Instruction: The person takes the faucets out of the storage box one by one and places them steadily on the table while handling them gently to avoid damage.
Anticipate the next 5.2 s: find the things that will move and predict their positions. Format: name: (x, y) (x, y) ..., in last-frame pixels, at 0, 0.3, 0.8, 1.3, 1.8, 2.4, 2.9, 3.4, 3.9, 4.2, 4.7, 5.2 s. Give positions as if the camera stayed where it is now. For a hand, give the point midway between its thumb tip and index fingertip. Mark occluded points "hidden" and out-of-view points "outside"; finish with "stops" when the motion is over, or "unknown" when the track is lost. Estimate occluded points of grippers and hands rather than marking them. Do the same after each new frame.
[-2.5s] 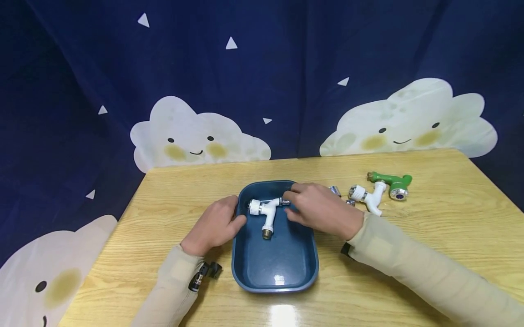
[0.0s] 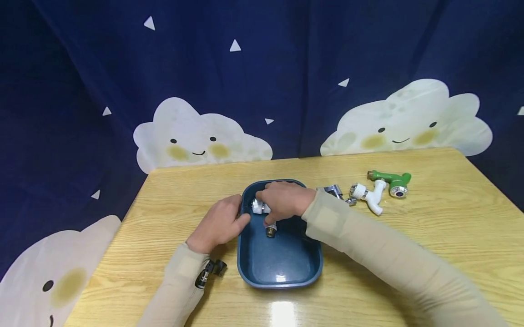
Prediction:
white faucet with metal spout and brass thread: (271, 210) (271, 210) (271, 210) (271, 210) (272, 211) (273, 211) (274, 212) (274, 212) (273, 211) (272, 210) (272, 206) (277, 201)

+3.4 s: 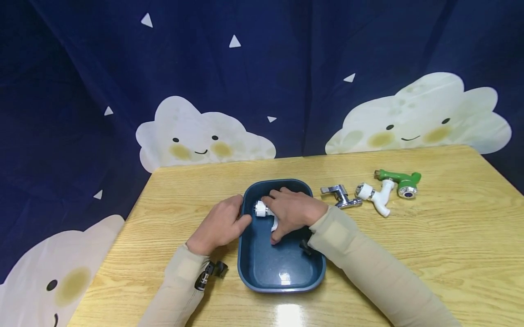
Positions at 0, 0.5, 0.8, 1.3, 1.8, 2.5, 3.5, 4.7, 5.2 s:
white faucet with metal spout and brass thread: (276, 213) (275, 212) (274, 211) (274, 207) (279, 202) (294, 198) (315, 198) (344, 199) (347, 208)
right hand: (267, 219) (266, 218) (266, 218) (265, 214) (270, 209) (284, 206) (305, 205) (335, 205) (338, 214)

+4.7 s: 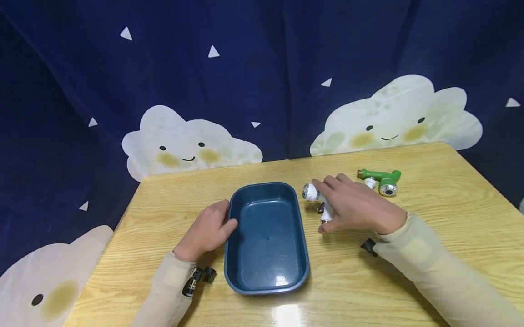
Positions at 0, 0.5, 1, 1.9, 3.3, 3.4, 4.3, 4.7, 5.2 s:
white faucet with metal spout and brass thread: (327, 199) (330, 208) (329, 216) (328, 222) stops
right hand: (318, 205) (322, 214) (320, 222) (321, 228) stops

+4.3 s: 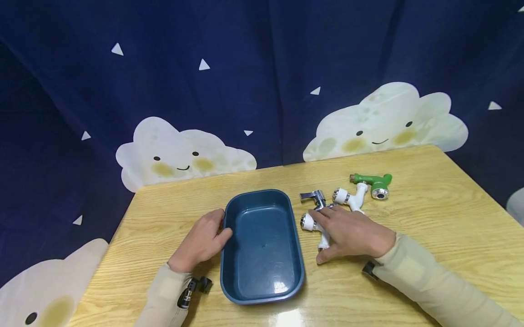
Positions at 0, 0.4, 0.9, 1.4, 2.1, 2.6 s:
right hand: (315, 234) (315, 233) (316, 234) (317, 231) (321, 218) (329, 214)

